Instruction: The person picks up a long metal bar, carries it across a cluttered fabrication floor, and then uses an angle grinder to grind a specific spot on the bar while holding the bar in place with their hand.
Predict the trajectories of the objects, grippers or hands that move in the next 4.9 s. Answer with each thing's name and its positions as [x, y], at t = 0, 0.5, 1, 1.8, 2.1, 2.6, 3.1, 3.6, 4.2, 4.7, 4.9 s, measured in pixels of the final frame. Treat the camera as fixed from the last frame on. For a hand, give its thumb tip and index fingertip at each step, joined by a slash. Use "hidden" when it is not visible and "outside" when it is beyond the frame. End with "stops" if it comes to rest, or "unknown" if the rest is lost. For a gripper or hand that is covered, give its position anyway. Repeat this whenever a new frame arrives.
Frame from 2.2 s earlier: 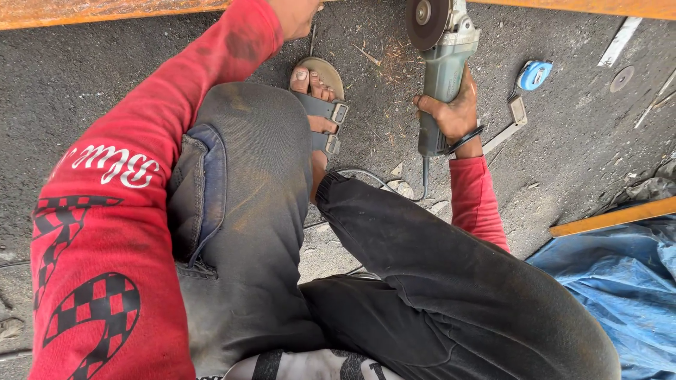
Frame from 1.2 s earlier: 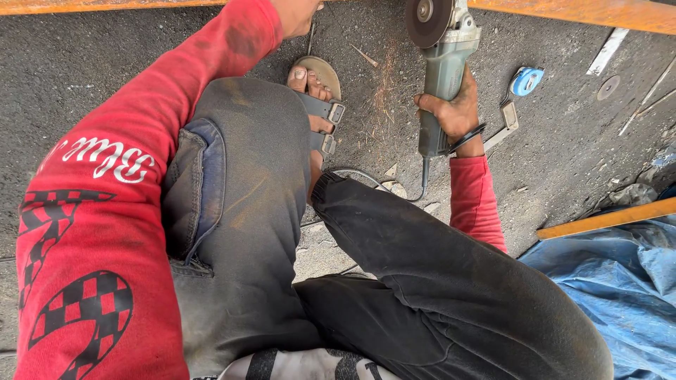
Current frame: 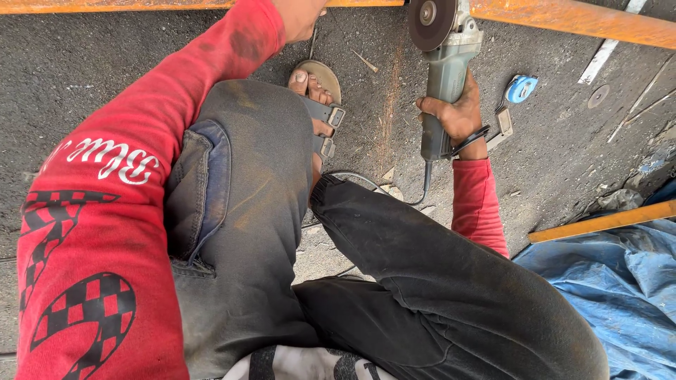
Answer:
grey-green angle grinder: [447, 70] [451, 69] [451, 67] [453, 65] [455, 64] [454, 64] [450, 62] [452, 61] [452, 60] [452, 56] [453, 54]
long rusty orange metal bar: [349, 3] [350, 4] [349, 4] [350, 4] [352, 2] outside outside stops
left hand: [307, 17]/[308, 13] [307, 17]/[310, 12] [308, 18]/[309, 13] [308, 17]/[309, 13] [311, 15]/[314, 6] [311, 13]/[310, 0] [310, 12]/outside stops
right hand: [421, 100]/[440, 64] [423, 98]/[443, 63] [425, 98]/[444, 62] [427, 96]/[446, 59] [429, 95]/[449, 57] [432, 94]/[449, 57] [427, 95]/[446, 52] [429, 95]/[447, 54] [429, 95]/[445, 54] [430, 91]/[448, 49] [430, 89]/[448, 47]

